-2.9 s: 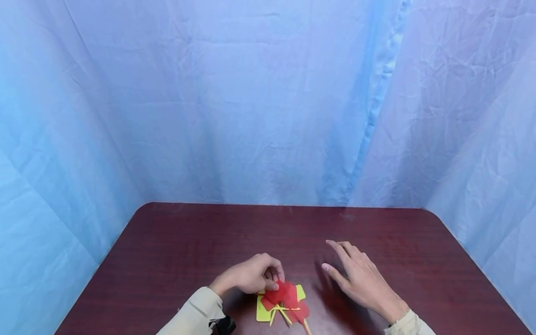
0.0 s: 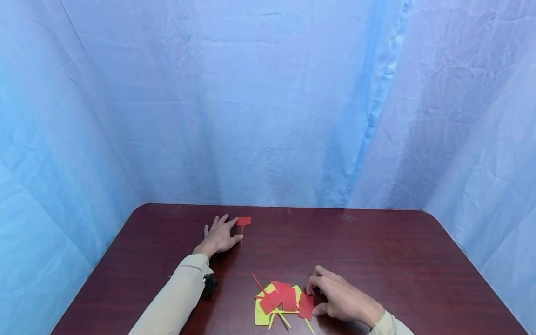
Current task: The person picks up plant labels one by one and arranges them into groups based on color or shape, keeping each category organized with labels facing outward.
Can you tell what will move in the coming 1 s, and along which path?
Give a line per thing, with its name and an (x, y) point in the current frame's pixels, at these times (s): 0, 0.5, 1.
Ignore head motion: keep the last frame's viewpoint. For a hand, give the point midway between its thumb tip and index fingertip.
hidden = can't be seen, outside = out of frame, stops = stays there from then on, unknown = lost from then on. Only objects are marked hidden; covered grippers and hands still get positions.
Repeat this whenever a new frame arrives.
red plant label: (307, 306) (307, 304) (312, 295)
right hand: (309, 305) (306, 304) (313, 288)

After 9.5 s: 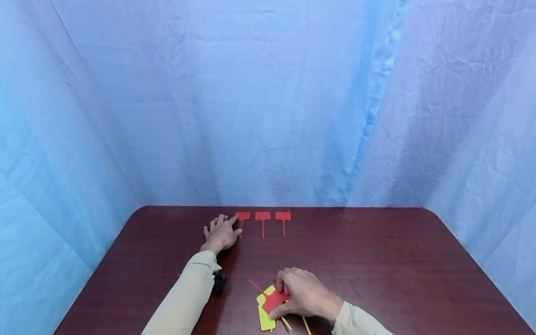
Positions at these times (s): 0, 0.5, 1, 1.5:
red plant label: (274, 301) (271, 293) (284, 280) (294, 267)
right hand: (276, 303) (280, 292) (284, 277) (295, 264)

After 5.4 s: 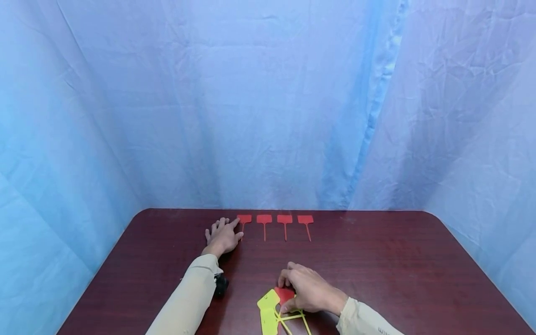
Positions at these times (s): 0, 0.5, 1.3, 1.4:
red plant label: (285, 295) (287, 295) (297, 273) (302, 265)
right hand: (280, 300) (285, 296) (298, 273) (304, 264)

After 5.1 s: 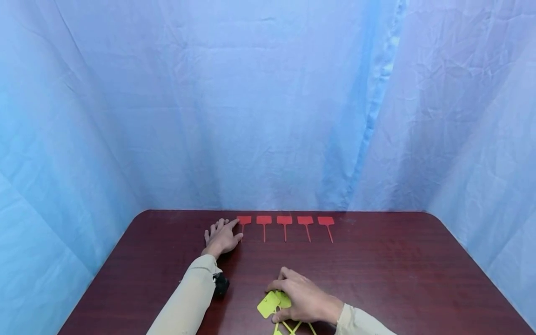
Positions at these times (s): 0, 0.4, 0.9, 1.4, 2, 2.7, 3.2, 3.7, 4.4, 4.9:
yellow plant label: (268, 304) (268, 307) (259, 264) (256, 256) (256, 256) (253, 255) (240, 252) stops
yellow plant label: (284, 300) (284, 300) (284, 300) (284, 300) (284, 300) (284, 300) (282, 298) (282, 297) (282, 292) (272, 263)
left hand: (241, 226) (241, 226) (241, 225) (241, 225) (240, 225) (257, 262) (242, 258) stops
right hand: (269, 306) (268, 299) (265, 260) (263, 253) (267, 252) (282, 288) (284, 300) (285, 300) (284, 291) (275, 262)

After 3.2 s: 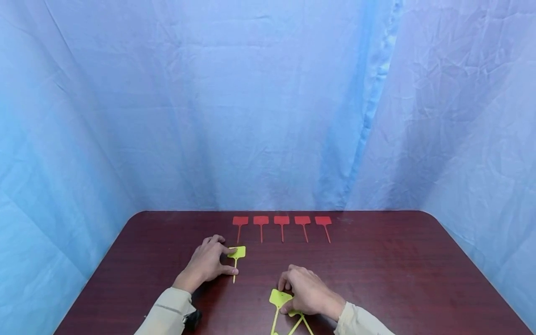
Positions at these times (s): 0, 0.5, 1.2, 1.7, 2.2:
yellow plant label: (280, 299) (280, 298) (279, 293) (269, 263) (263, 253)
right hand: (281, 301) (282, 301) (281, 292) (272, 262) (265, 250)

